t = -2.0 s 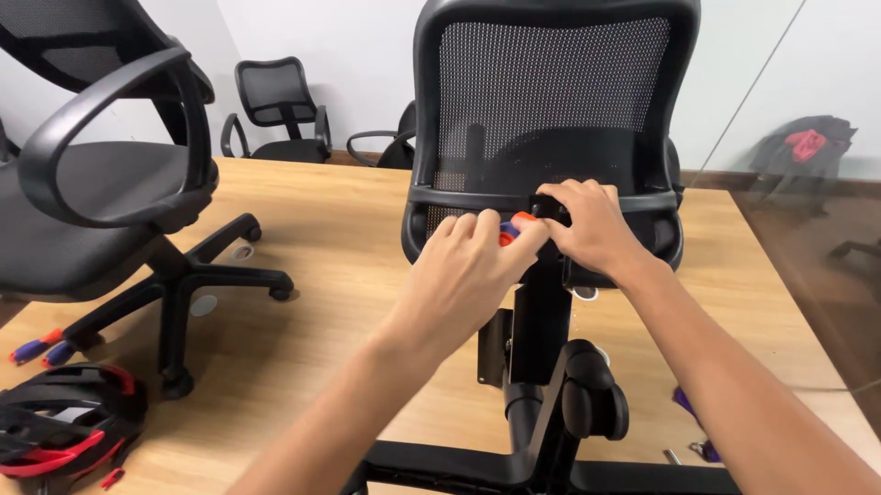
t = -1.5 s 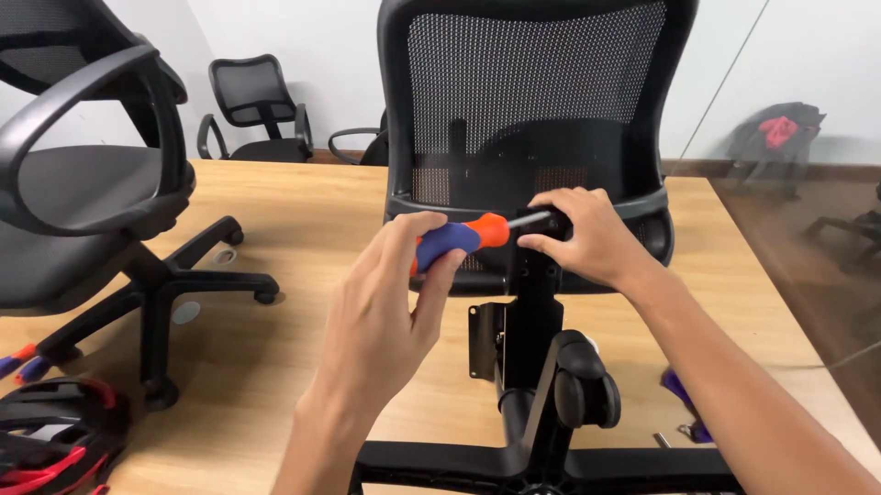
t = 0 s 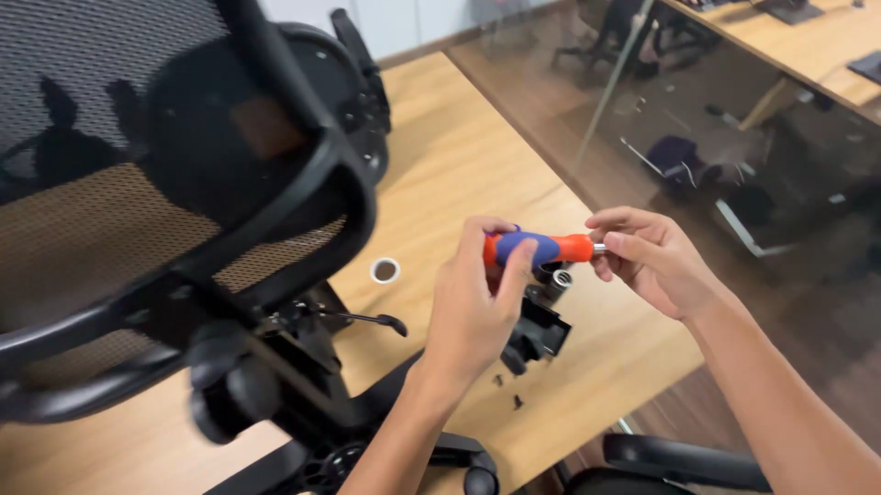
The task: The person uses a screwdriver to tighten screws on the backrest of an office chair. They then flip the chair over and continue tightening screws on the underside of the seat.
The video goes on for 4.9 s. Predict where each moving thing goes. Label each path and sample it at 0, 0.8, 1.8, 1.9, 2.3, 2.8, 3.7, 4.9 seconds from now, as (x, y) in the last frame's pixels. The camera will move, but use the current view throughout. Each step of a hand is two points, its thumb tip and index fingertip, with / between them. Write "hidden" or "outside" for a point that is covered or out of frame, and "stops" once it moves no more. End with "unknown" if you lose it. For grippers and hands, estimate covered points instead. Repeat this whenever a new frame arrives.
orange and blue screwdriver: (557, 249) (613, 337) (576, 370) (579, 360) (589, 358) (599, 357) (536, 273) (184, 288)
small black screw: (498, 380) hidden hidden (526, 346) (542, 344) (527, 328) (457, 249) (87, 354)
left hand: (532, 246)/(512, 231) (531, 368)/(533, 361) (532, 353)/(530, 348) (532, 352)/(530, 347) (542, 352)/(541, 350) (541, 357)/(537, 350) (498, 328)/(493, 303) (127, 333)/(72, 318)
right hand: (614, 240)/(594, 227) (592, 297)/(588, 315) (529, 358)/(527, 354) (534, 347)/(531, 345) (547, 344)/(542, 345) (551, 348)/(552, 348) (489, 241)/(483, 236) (156, 331)/(160, 320)

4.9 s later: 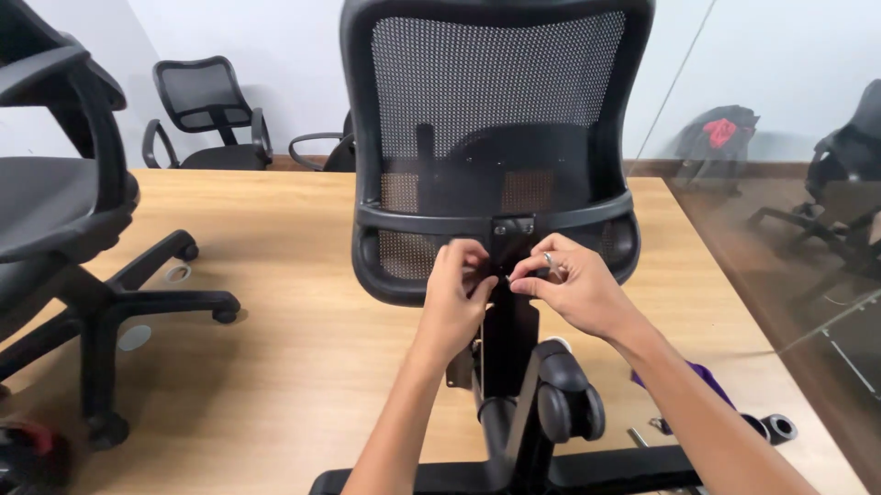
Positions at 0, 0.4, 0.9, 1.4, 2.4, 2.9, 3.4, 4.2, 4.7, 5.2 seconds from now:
orange and blue screwdriver: (549, 268) (537, 260) (520, 250) (517, 254) (517, 272) (503, 265) (492, 251) (411, 270) (438, 264) (442, 268)
small black screw: (507, 279) (496, 272) hidden hidden hidden hidden hidden (484, 256) stops
left hand: (494, 279)/(482, 254) (500, 271)/(479, 225) (490, 265)/(466, 220) (481, 260)/(474, 247) (479, 263)/(475, 230) (476, 273)/(472, 249) (490, 275)/(471, 252) (395, 264)/(400, 254) (448, 275)/(434, 249) (457, 279)/(441, 254)
right hand: (516, 286)/(517, 281) (503, 275)/(504, 269) (490, 260)/(492, 253) (482, 252)/(491, 243) (528, 215)/(500, 215) (527, 215)/(522, 214) (532, 207)/(519, 214) (505, 247)/(507, 240) (501, 249)/(516, 249) (501, 249)/(513, 249)

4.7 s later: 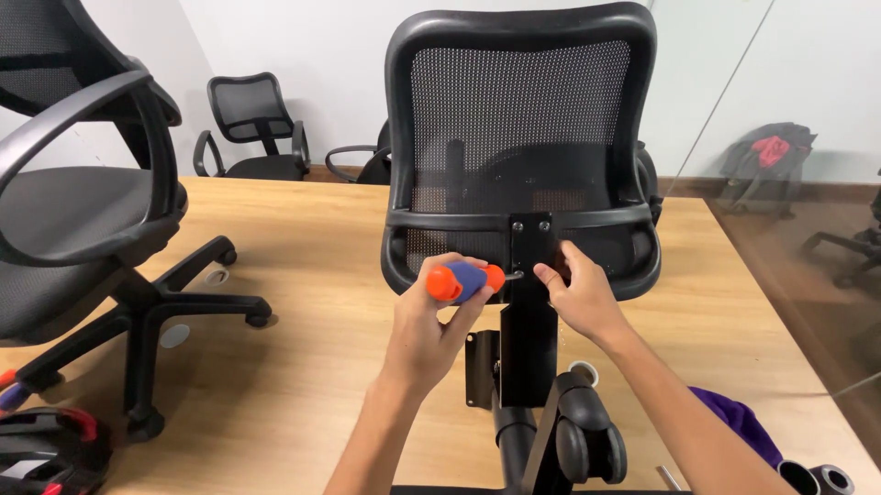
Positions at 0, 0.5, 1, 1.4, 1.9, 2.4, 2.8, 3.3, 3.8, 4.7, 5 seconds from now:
orange and blue screwdriver: (476, 279) (480, 283) (486, 291) (483, 293) (481, 296) (502, 302) (506, 296) (516, 311) (526, 308) (532, 310) (533, 302)
left hand: (487, 291)/(474, 265) (496, 295)/(480, 269) (504, 305)/(485, 272) (504, 306)/(485, 274) (501, 308)/(482, 275) (522, 319)/(501, 278) (502, 319)/(524, 294) (557, 358)/(547, 343) (512, 339)/(555, 308) (509, 352)/(560, 325) (544, 347)/(566, 316)

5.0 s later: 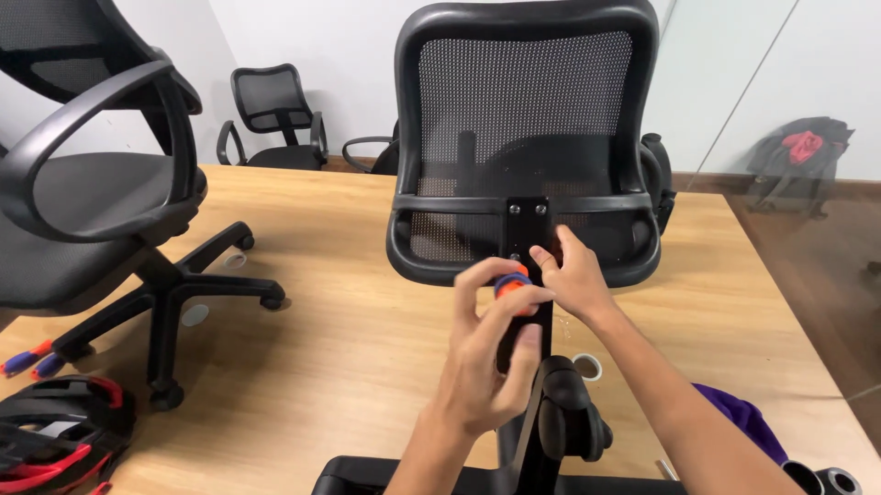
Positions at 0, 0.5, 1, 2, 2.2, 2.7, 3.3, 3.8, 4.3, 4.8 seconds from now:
orange and blue screwdriver: (513, 282) (517, 286) (512, 280) (497, 273) (503, 278) (519, 290) (520, 284) (507, 278) (519, 285) (516, 277)
left hand: (523, 326)/(543, 295) (521, 309)/(548, 296) (505, 309)/(540, 285) (497, 317)/(519, 271) (531, 306)/(519, 279) (546, 316)/(527, 286) (522, 330)/(546, 301) (510, 304)/(514, 317) (558, 317)/(551, 293) (526, 299)/(538, 277)
right hand: (535, 247)/(552, 250) (536, 249)/(551, 248) (536, 249)/(551, 249) (534, 249)/(548, 249) (534, 248)/(549, 239) (537, 247)/(551, 245) (536, 248)/(552, 236) (535, 247)/(552, 234) (534, 247)/(555, 230) (537, 246)/(559, 227)

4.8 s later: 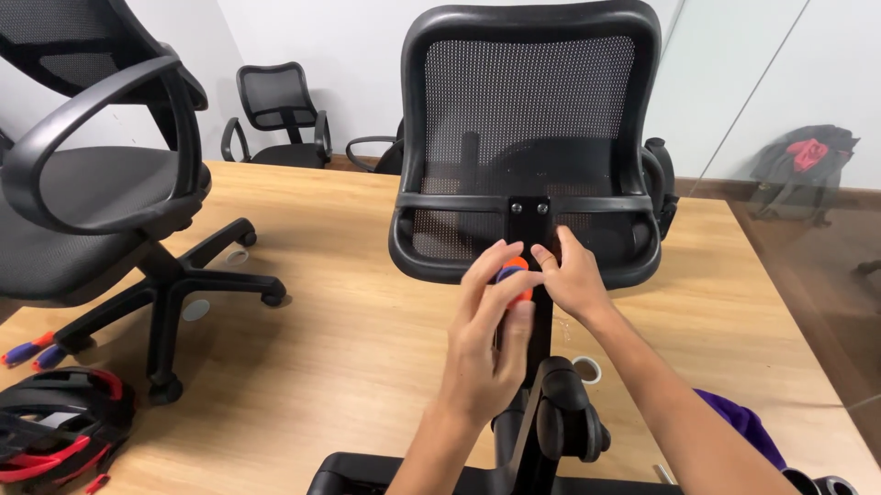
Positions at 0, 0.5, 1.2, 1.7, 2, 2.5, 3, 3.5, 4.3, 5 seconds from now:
orange and blue screwdriver: (515, 275) (516, 282) (514, 286) (511, 281) (509, 282) (508, 278) (508, 275) (490, 266) (496, 253) (511, 270)
left hand: (525, 297)/(537, 276) (516, 303)/(542, 286) (538, 321)/(540, 296) (516, 307)/(533, 282) (557, 314)/(525, 286) (506, 328)/(528, 287) (532, 292)/(522, 276) (518, 297)/(510, 271) (513, 278)/(519, 238) (510, 290)/(513, 259)

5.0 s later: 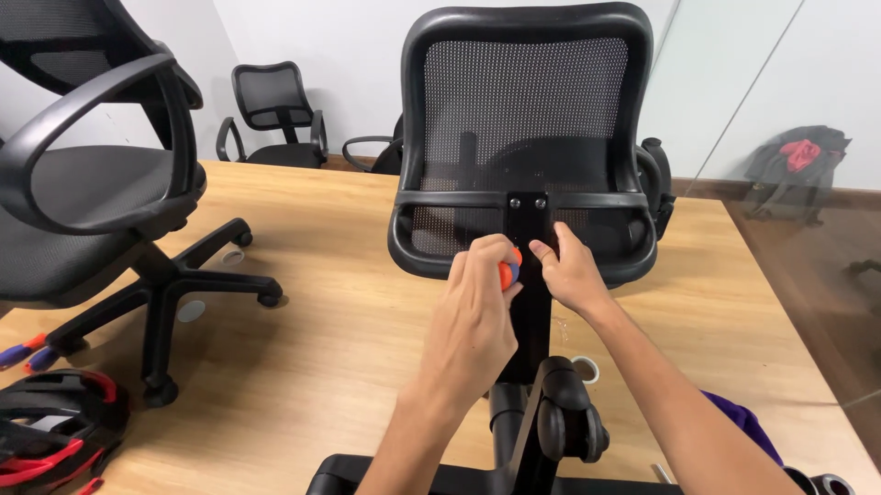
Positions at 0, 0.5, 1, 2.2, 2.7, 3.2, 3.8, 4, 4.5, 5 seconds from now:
orange and blue screwdriver: (509, 268) (501, 265) (527, 270) (503, 273) (503, 276) (502, 268) (500, 269) (495, 262) (505, 267) (517, 284)
left hand: (508, 288)/(511, 257) (529, 272)/(503, 231) (529, 291)/(529, 249) (503, 299)/(516, 257) (516, 292)/(536, 257) (533, 289)/(531, 266) (530, 278)/(492, 232) (505, 267)/(483, 245) (549, 301)/(539, 252) (520, 322)/(555, 278)

